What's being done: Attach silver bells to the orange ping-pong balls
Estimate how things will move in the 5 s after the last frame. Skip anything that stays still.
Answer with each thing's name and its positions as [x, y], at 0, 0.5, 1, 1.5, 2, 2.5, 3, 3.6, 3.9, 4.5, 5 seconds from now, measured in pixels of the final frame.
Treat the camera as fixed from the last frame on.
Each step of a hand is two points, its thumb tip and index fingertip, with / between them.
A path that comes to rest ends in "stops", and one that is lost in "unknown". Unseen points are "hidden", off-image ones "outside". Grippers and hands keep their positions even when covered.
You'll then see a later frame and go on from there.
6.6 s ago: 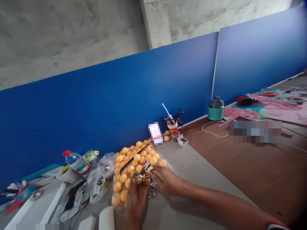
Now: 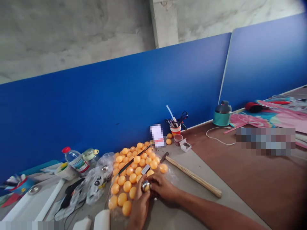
right hand: [150, 188]/[145, 186] [152, 189]/[146, 185] [152, 188]/[146, 187] [151, 189]/[148, 189] [152, 189]/[149, 189] [151, 186]/[149, 188] [151, 189]/[148, 187] [152, 189]/[148, 188] [152, 187]/[149, 188] [152, 187]/[149, 188] [150, 186]/[151, 188]

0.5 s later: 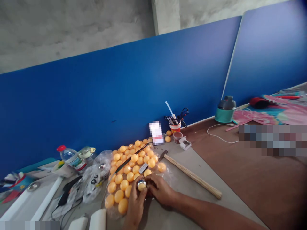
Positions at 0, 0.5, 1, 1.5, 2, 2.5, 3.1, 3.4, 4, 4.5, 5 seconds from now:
silver bell: [141, 183] [142, 186] [141, 183] [142, 184] [142, 184] [144, 186] [144, 188] [144, 187] [145, 188] [146, 189] [144, 186]
right hand: [149, 188]/[142, 185] [149, 187]/[143, 187] [148, 189]/[145, 189] [149, 188]/[145, 189] [148, 185]/[146, 188] [148, 189]/[145, 187] [149, 188]/[145, 188] [149, 187]/[145, 187] [149, 186]/[145, 188] [147, 186]/[148, 188] [147, 186]/[145, 187]

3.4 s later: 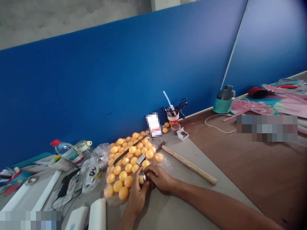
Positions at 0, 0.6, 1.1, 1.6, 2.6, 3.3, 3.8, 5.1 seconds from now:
orange ping-pong ball: [141, 180] [142, 180] [143, 181] [143, 179] [143, 178] [145, 173] stops
left hand: [147, 179]/[143, 166] [147, 181]/[144, 166] [148, 182]/[145, 166] [147, 180]/[142, 165] [146, 182]/[143, 172] [144, 178]/[141, 169] [143, 176]/[141, 170] [144, 179]/[145, 176]
right hand: [148, 176]/[144, 177] [147, 176]/[144, 177] [146, 175]/[147, 177] [146, 175]/[144, 177] [147, 187]/[139, 174] [147, 174]/[143, 176] [148, 171]/[141, 171] [147, 176]/[142, 172]

